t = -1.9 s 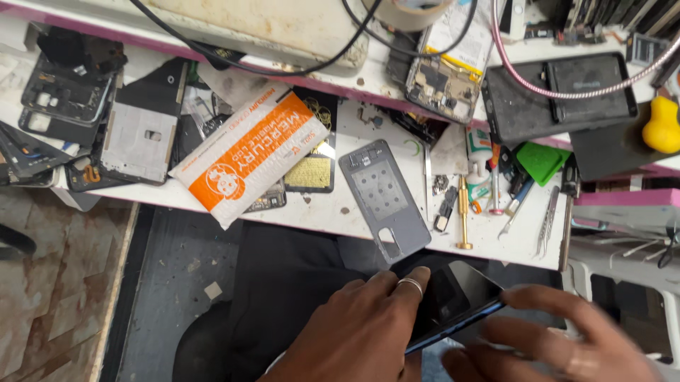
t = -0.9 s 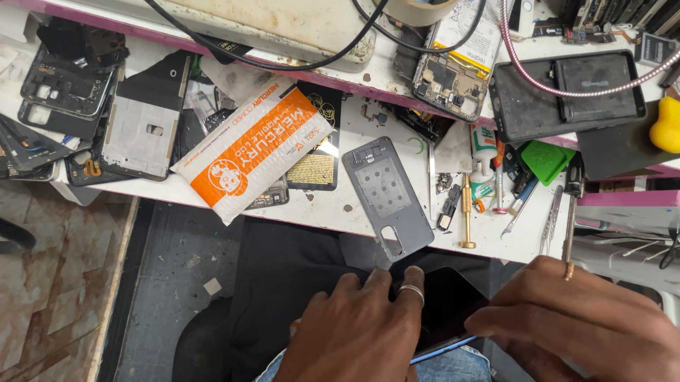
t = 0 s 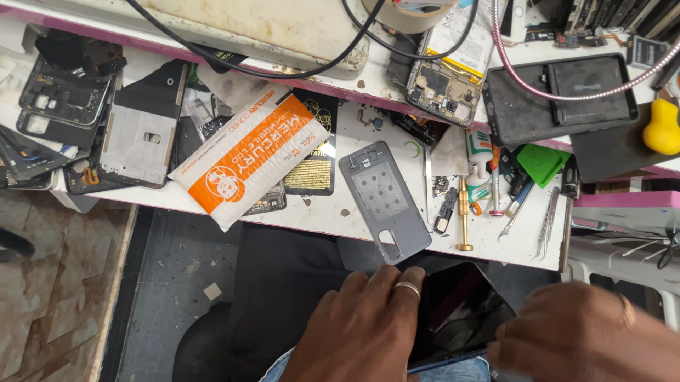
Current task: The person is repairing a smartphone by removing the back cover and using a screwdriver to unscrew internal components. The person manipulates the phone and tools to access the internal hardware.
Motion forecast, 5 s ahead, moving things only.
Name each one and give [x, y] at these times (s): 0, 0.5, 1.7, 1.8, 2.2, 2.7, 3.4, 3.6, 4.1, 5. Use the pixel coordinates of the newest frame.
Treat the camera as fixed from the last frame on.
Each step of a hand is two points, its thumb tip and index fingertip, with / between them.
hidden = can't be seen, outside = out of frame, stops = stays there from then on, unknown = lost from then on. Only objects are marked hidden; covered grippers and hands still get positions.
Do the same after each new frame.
opened smartphone with blue frame: [444, 322] [459, 343] [443, 351] [448, 345] [413, 354] [395, 345] [398, 359] [393, 358] [396, 357] [408, 341]
thin metal pry blade: hidden hidden hidden [496, 311] [436, 325] [539, 222] [528, 231] stops
left hand: [421, 363]/[410, 267] [421, 341]/[432, 283] outside/[465, 342] [417, 338]/[453, 328] [377, 309]/[432, 324] [382, 305]/[430, 320] [360, 307]/[411, 318] [355, 307]/[408, 316] [350, 309]/[404, 317] [366, 320]/[423, 328]
right hand: [514, 380]/[491, 355] [563, 334]/[554, 325] [532, 356]/[517, 332] [520, 313]/[509, 299] [452, 316]/[436, 304] [548, 230]/[550, 223] [412, 339]/[420, 316] [418, 345]/[423, 322] [419, 342]/[420, 315] [479, 256]/[476, 246]

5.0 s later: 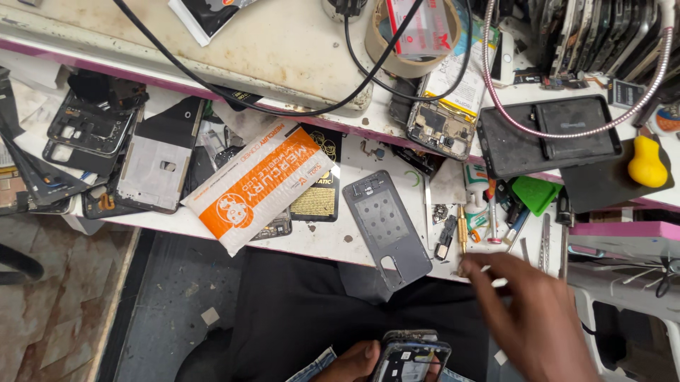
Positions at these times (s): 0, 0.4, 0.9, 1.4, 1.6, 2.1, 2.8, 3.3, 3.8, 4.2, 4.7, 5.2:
opened smartphone with blue frame: [410, 363] [411, 365] [405, 368] [395, 366] [396, 371] [391, 370] [391, 372] [394, 381] outside [393, 380] [395, 368] [407, 364]
black loudspeaker module: [446, 237] [446, 235] [462, 245] [451, 289] [449, 300] [422, 312] [413, 323] [414, 341] [410, 347] hidden hidden hidden
left hand: [368, 341]/[425, 350] [366, 342]/[418, 353] [364, 339]/[421, 348] [362, 325]/[425, 344] [358, 331]/[425, 349] [357, 325]/[420, 345] [362, 317]/[418, 343] [360, 336]/[415, 354] [364, 346]/[386, 357] [358, 335]/[426, 358] [366, 318]/[421, 330] [382, 316]/[404, 344]
right hand: [476, 277]/[473, 268] [438, 255]/[461, 215] [469, 248]/[482, 229] [471, 282]/[467, 276] [463, 284]/[456, 282] [433, 319]/[417, 288] [412, 323]/[396, 314] [431, 354]/[413, 335] [419, 368]/[409, 337] [434, 332]/[421, 335] [427, 320]/[413, 312] [437, 316]/[422, 302]

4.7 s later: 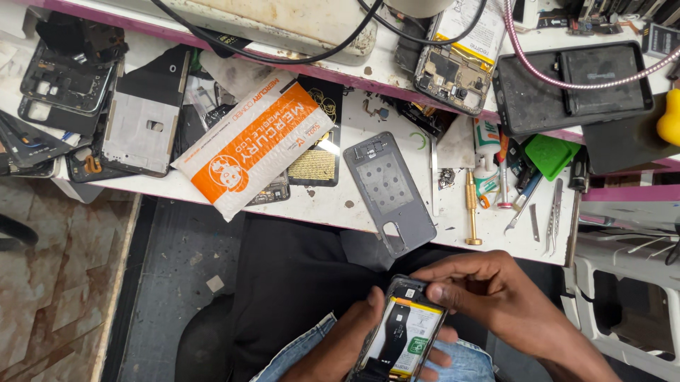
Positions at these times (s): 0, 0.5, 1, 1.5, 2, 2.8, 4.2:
opened smartphone with blue frame: [399, 340] [413, 336] [459, 336] [490, 358] [512, 350] [501, 336] hidden
left hand: [369, 290]/[427, 302] [388, 289]/[411, 317] [451, 346]/[437, 330] [471, 334]/[447, 333] [492, 354]/[486, 324] [308, 248]/[424, 232] [483, 366]/[479, 353]
right hand: [434, 292]/[419, 283] [446, 287]/[430, 273] [469, 342]/[450, 323] [533, 354]/[489, 347] [580, 340]/[543, 343] [572, 285]/[528, 299] [506, 369]/[509, 358]

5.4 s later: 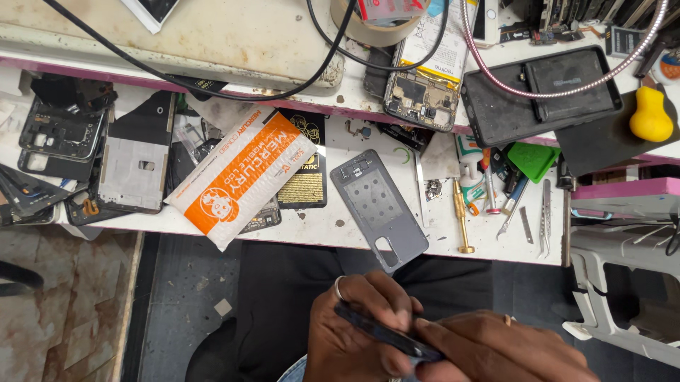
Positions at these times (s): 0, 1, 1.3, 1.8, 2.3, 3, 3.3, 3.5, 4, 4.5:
opened smartphone with blue frame: [391, 333] [372, 282] [364, 288] [365, 297] [392, 311] [420, 333] [428, 329] [425, 322] [423, 309] [421, 317]
black camera lens cover: hidden [431, 367] [415, 306] [387, 199] [397, 200] stops
left hand: [401, 352]/[388, 313] [287, 248]/[314, 228] [277, 252]/[303, 229] [279, 264]/[294, 248] [286, 295]/[309, 279] [392, 360]/[357, 331] [377, 353]/[347, 323] [372, 346]/[344, 322] [354, 331]/[334, 315] [340, 349]/[328, 331]
right hand: [423, 362]/[425, 323] [450, 379]/[429, 347] [460, 319]/[452, 302] [399, 197]/[397, 181] [411, 330]/[419, 318] [461, 350]/[467, 320] [503, 341]/[494, 323] [496, 325]/[493, 317] [546, 308]/[496, 302] [600, 313]/[502, 309]

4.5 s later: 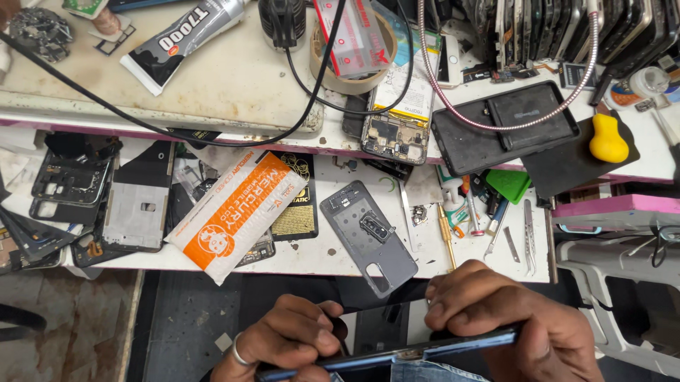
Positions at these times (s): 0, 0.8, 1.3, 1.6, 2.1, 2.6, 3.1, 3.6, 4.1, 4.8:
opened smartphone with blue frame: [391, 337] [426, 346] [416, 327] [412, 325] [414, 334] [455, 375] [431, 352] [412, 326] [421, 341] [387, 380]
left hand: [322, 375]/[308, 357] [377, 374]/[365, 374] [403, 325]/[395, 319] [391, 323]/[385, 320] [375, 335]/[370, 339] [431, 369]/[428, 348] outside [448, 379]/outside outside [392, 367]/[389, 357]
right hand: [537, 321]/[463, 324] [505, 342]/[498, 330] [435, 297]/[444, 285] [434, 306]/[439, 268] [477, 288]/[450, 279] outside/[473, 360] outside outside outside [439, 376]/[434, 345]

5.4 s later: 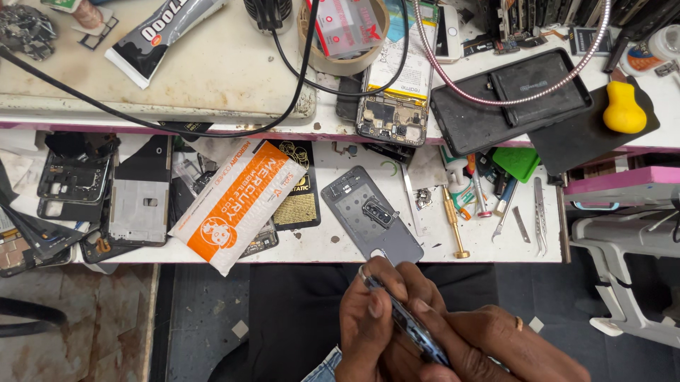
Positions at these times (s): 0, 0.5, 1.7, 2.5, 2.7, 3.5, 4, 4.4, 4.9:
opened smartphone with blue frame: [409, 327] [414, 341] [435, 308] [376, 354] [401, 368] [380, 345] [373, 343] [354, 335] [339, 327]
left hand: [378, 290]/[398, 287] [407, 339]/[418, 324] [428, 317]/[424, 293] [385, 362]/[383, 342] [392, 370]/[390, 355] [368, 322]/[373, 313] [320, 307]/[391, 296] [304, 300]/[380, 297] [291, 287]/[367, 282]
right hand: [424, 329]/[429, 306] [432, 354]/[444, 333] [450, 315]/[462, 290] [418, 357]/[410, 347] [417, 368]/[407, 355] [410, 311]/[399, 312] [403, 295]/[396, 286] [393, 231]/[351, 196] [395, 228]/[392, 212]

